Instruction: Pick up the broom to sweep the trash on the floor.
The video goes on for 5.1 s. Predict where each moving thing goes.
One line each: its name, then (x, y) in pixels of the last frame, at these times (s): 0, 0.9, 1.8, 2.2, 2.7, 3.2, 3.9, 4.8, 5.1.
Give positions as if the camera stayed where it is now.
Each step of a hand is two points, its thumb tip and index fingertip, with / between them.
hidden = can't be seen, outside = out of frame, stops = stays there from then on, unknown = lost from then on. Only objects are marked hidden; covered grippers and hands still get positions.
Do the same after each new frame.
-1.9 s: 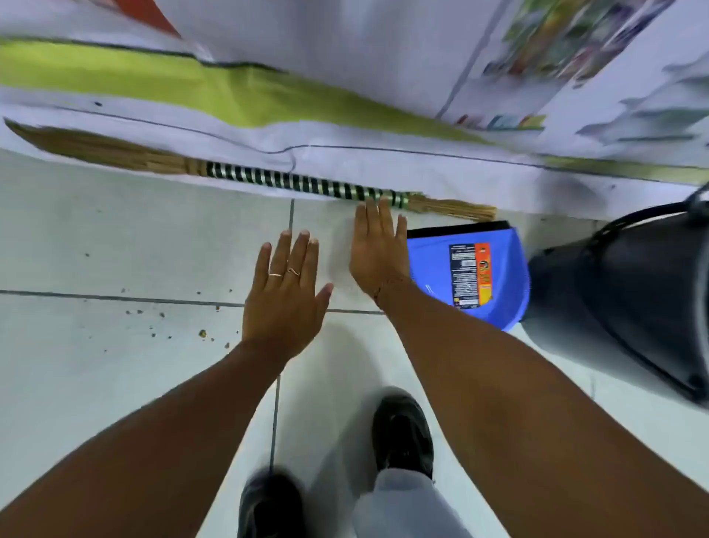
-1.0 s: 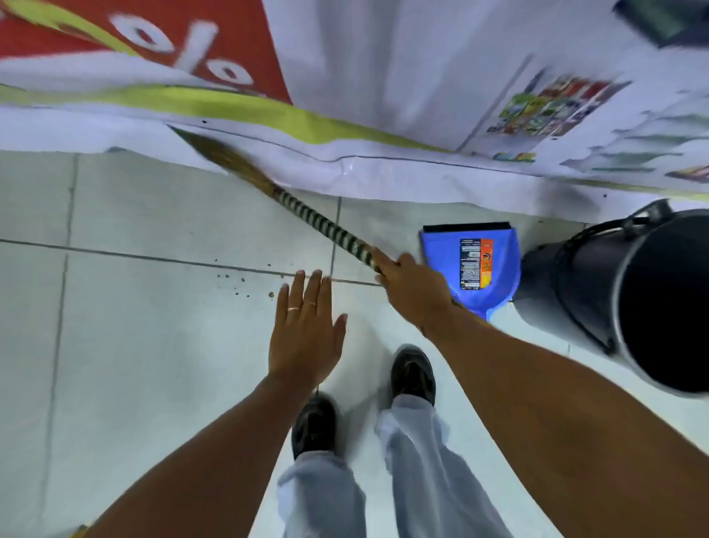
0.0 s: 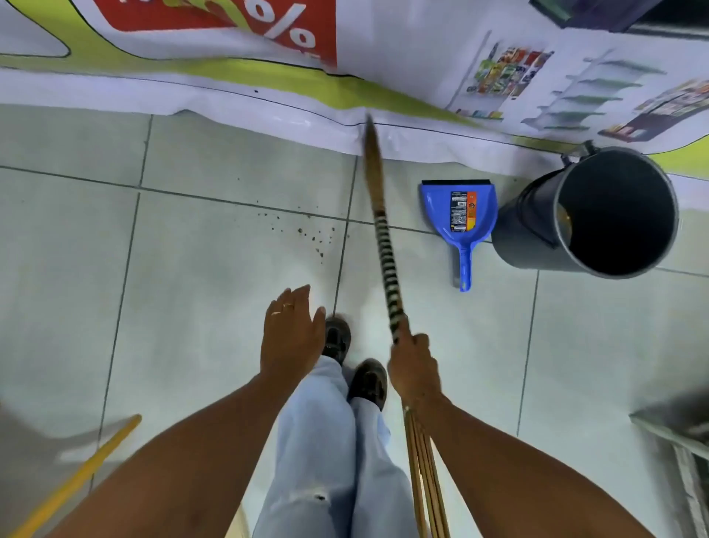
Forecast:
straw broom with striped handle: (388, 264) (270, 331) (254, 385) (184, 343) (231, 193) (268, 191) (265, 142) (301, 258) (319, 263)
small brown trash crumbs: (304, 233) (304, 233) (304, 233) (230, 222) (174, 208) (202, 174) (220, 169) (231, 218) (228, 239)
left hand: (320, 314)/(305, 294) (221, 318)/(210, 293) (166, 348)/(154, 322) (143, 331)/(130, 305) (157, 262)/(140, 243) (230, 198)/(213, 186) (229, 204)/(213, 193) (232, 274)/(216, 256) (251, 285)/(235, 265)
right hand: (397, 352)/(407, 320) (275, 371)/(288, 355) (253, 445)/(264, 419) (199, 387)/(212, 369) (271, 243)/(281, 229) (341, 232)/(339, 227) (324, 169)/(318, 165) (367, 295)/(359, 284) (382, 329)/(375, 303)

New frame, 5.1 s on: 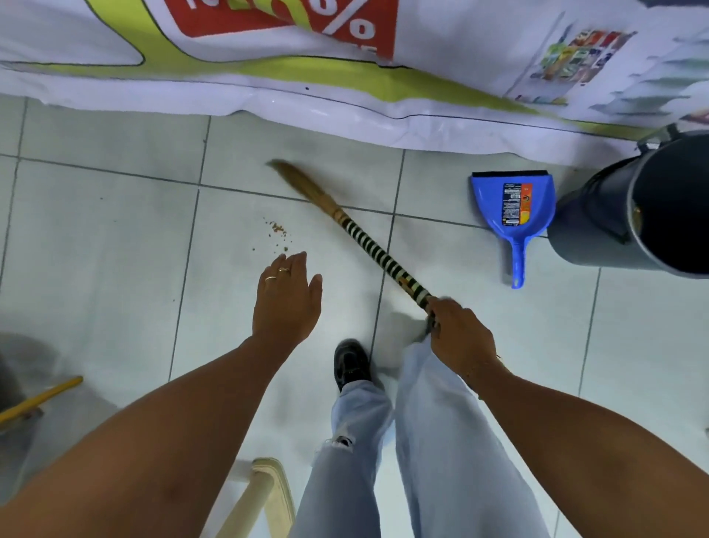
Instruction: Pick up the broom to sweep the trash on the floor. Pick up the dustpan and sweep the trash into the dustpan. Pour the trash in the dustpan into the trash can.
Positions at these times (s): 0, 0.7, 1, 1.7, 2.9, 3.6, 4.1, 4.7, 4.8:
straw broom with striped handle: (380, 256) (560, 250) (535, 254) (404, 262) (367, 282) (326, 283) (410, 286) (588, 287) (597, 287)
blue plastic dustpan: (514, 209) (514, 209) (515, 203) (363, 285) (247, 285) (251, 273) (306, 241) outside outside
small brown trash crumbs: (277, 232) (277, 232) (277, 232) (277, 232) (250, 281) (255, 268) (303, 233) (651, 194) hidden
left hand: (315, 276)/(299, 257) (525, 258)/(508, 263) (523, 253)/(517, 255) (364, 323)/(345, 316) (224, 335)/(214, 316) (250, 324)/(236, 318) (274, 308)/(265, 292) (667, 205)/(645, 191) outside/(686, 206)
right hand: (439, 324)/(430, 297) (564, 298)/(575, 292) (542, 299)/(542, 299) (417, 296)/(429, 286) (385, 310)/(380, 286) (339, 309)/(344, 289) (421, 335)/(434, 311) (612, 323)/(607, 322) (623, 318)/(618, 316)

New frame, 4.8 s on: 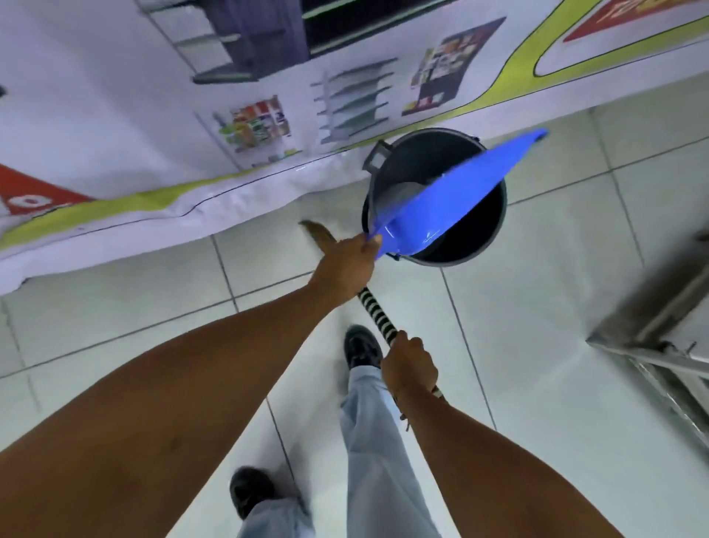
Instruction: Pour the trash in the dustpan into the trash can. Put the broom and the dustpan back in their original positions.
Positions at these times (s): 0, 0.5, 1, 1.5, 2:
straw broom with striped handle: (379, 317) (373, 306) (222, 259) (150, 219) (164, 229)
blue plastic dustpan: (449, 201) (436, 183) (129, 301) (183, 284) (214, 243)
left hand: (376, 236)/(369, 244) (360, 226)/(354, 231) (93, 384)/(82, 371) (175, 338)/(165, 334) (220, 286)/(210, 285)
right hand: (397, 347)/(401, 339) (393, 342)/(394, 332) (250, 269)/(255, 259) (180, 205)/(177, 203) (255, 235)/(255, 228)

